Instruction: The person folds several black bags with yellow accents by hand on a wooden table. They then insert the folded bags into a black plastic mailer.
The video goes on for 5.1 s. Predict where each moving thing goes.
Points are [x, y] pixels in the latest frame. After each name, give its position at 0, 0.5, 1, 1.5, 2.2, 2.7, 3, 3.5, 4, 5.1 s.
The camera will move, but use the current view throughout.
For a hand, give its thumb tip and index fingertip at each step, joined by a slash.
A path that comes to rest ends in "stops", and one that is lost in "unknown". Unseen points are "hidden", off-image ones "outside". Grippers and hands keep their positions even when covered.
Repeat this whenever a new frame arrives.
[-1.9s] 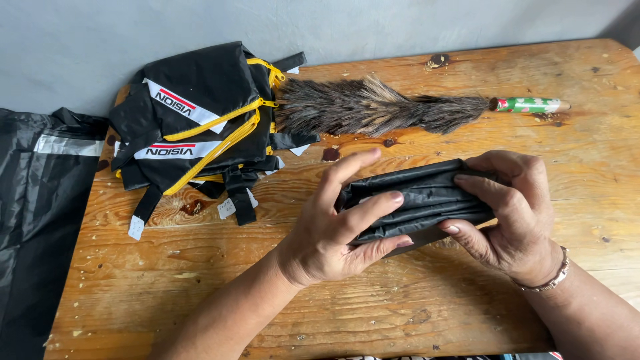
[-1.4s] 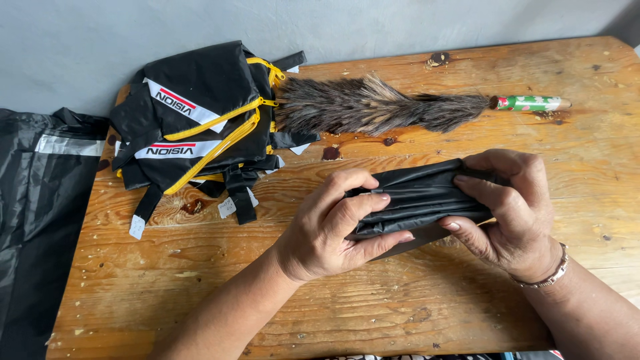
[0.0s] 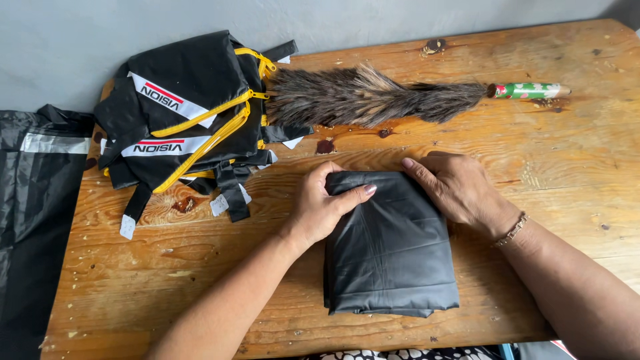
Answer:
folded black fabric bag with reflective stripe: [390, 243] [388, 226] [388, 223] [391, 222] [395, 220] [388, 221] [385, 221] [392, 218] [397, 228] [405, 226]
left hand: [373, 189]/[353, 182] [370, 177]/[348, 180] [362, 172]/[341, 180] [406, 235]/[390, 163] [414, 292]/[389, 176] [401, 282]/[384, 175] [349, 169]/[329, 156] [358, 199]/[330, 188] [365, 215]/[335, 207] [396, 233]/[362, 176]
right hand: [404, 159]/[424, 186] [388, 237]/[394, 161] [365, 289]/[366, 177] [366, 296]/[371, 178] [414, 183]/[424, 142] [383, 230]/[394, 165] [378, 234]/[389, 165] [397, 234]/[411, 145] [390, 287]/[386, 178] [423, 181]/[424, 142]

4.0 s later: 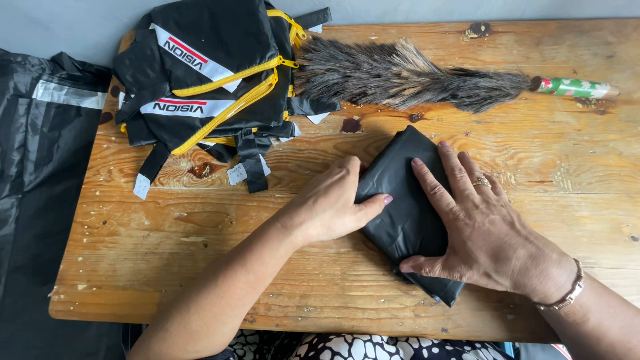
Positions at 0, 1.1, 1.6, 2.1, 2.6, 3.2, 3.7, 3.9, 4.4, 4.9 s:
folded black fabric bag with reflective stripe: [420, 215] [428, 214] [425, 209] [414, 150] [435, 158] [440, 176] [442, 183] [447, 177] [450, 174] [413, 169]
left hand: [388, 199]/[356, 187] [419, 220]/[391, 158] [422, 213]/[353, 143] [400, 176]/[363, 136] [410, 205]/[380, 153] [404, 225]/[389, 173] [417, 232]/[387, 152] [400, 204]/[387, 160] [405, 201]/[372, 152] [379, 163]/[356, 134]
right hand: [404, 273]/[415, 162] [453, 170]/[457, 130] [455, 211]/[457, 167] [459, 171]/[468, 138] [505, 147]/[487, 145] [466, 216]/[493, 125] [476, 199]/[483, 161] [480, 197]/[492, 148] [486, 189]/[510, 107] [438, 240]/[429, 151]

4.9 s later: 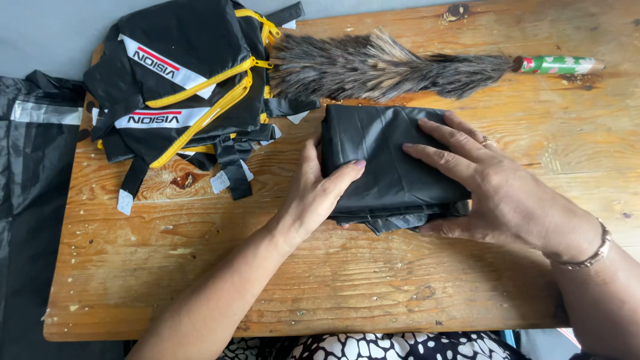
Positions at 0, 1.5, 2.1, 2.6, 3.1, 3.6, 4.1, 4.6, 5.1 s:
folded black fabric bag with reflective stripe: [395, 165] [410, 169] [416, 152] [401, 162] [401, 168] [400, 176] [400, 181] [396, 182] [395, 189]
left hand: [359, 162]/[337, 132] [363, 267]/[345, 184] [371, 173]/[340, 174] [358, 162]/[329, 125] [356, 156]/[336, 127] [379, 165]/[391, 143] [382, 189]/[363, 130] [364, 190]/[384, 136] [365, 202]/[394, 177]
right hand: [425, 235]/[409, 146] [489, 122]/[513, 106] [454, 113]/[456, 102] [439, 117]/[459, 111] [397, 280]/[401, 154] [467, 209]/[428, 151] [473, 186]/[445, 164] [433, 280]/[414, 154] [398, 208]/[405, 147]

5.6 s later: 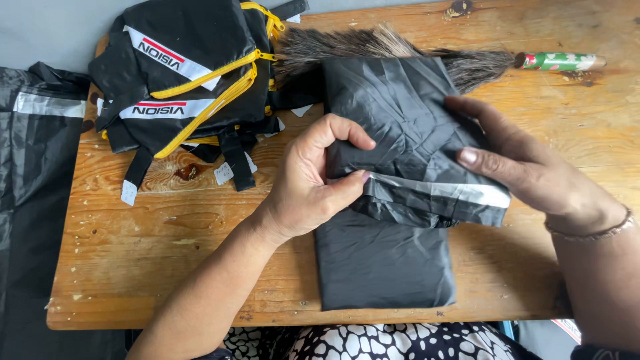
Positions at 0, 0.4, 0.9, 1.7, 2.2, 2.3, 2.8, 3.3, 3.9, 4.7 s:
folded black fabric bag with reflective stripe: [395, 180] [385, 189] [377, 191] [376, 193] [375, 196] [375, 197] [374, 209] [373, 214] [372, 218] [367, 222]
left hand: [365, 172]/[366, 148] [349, 172]/[347, 156] [333, 181]/[350, 110] [319, 179]/[329, 154] [337, 158]/[334, 170] [336, 166]/[339, 174] [338, 178]/[346, 184] [332, 201]/[340, 220] [340, 213]/[341, 215] [382, 262]/[373, 207]
right hand: [466, 155]/[445, 102] [462, 200]/[442, 107] [419, 227]/[426, 124] [399, 229]/[417, 143] [406, 198]/[403, 195] [402, 199]/[405, 204] [391, 232]/[391, 232] [375, 255]/[388, 268] [370, 271]/[384, 282] [414, 172]/[424, 134]

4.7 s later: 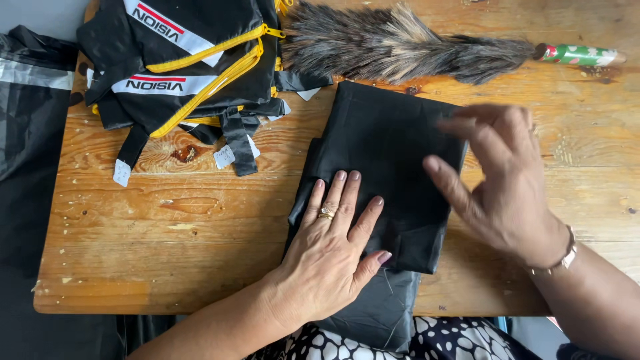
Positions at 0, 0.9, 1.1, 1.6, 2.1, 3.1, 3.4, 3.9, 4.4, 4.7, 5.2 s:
folded black fabric bag with reflective stripe: [375, 212] [375, 211] [376, 212] [375, 212] [373, 214] [399, 174] [408, 164] [407, 174] [414, 186] [412, 199] [413, 207]
left hand: [388, 254]/[382, 197] [377, 245]/[389, 202] [383, 247]/[393, 202] [394, 255]/[393, 205] [395, 257]/[392, 205] [411, 223]/[414, 175] [432, 198]/[430, 146] [410, 214]/[392, 184] [413, 206]/[382, 183] [399, 218]/[384, 181] [399, 223]/[364, 192]
right hand: [430, 162]/[443, 122] [443, 259]/[411, 239] [418, 257]/[430, 265] [424, 281]/[398, 266] [425, 131]/[439, 95] [434, 153]/[440, 110] [452, 158]/[481, 160] [472, 166]/[441, 169] [451, 168]/[420, 144] [464, 203]/[431, 159] [467, 226]/[448, 183]

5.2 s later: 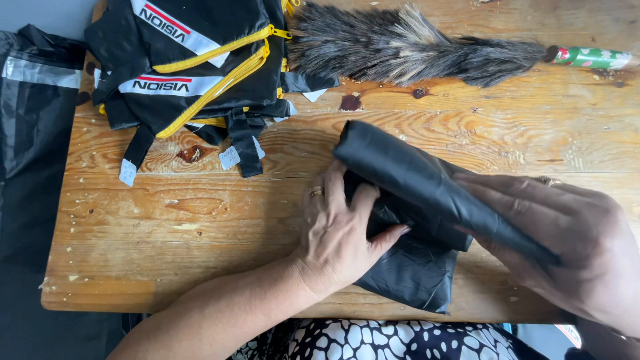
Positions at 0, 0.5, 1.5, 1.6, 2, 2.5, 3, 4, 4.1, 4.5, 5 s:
folded black fabric bag with reflective stripe: [420, 212] [406, 226] [401, 227] [401, 227] [399, 225] [412, 201] [429, 198] [424, 197] [422, 198] [425, 195] [426, 190]
left hand: [405, 227]/[369, 195] [368, 215]/[343, 187] [340, 179]/[347, 187] [344, 181]/[346, 191] [379, 163]/[346, 183] [364, 162]/[334, 128] [425, 181]/[388, 108] [417, 201]/[372, 134] [417, 203]/[373, 135] [417, 201]/[376, 137] [419, 197]/[383, 129]
right hand: [475, 234]/[457, 190] [445, 280]/[431, 263] [406, 310]/[421, 266] [420, 291]/[417, 267] [417, 289]/[411, 263] [434, 263]/[422, 216] [399, 257]/[402, 202] [456, 192]/[492, 187] [457, 197]/[493, 188] [457, 179]/[475, 189] [464, 150]/[483, 137]

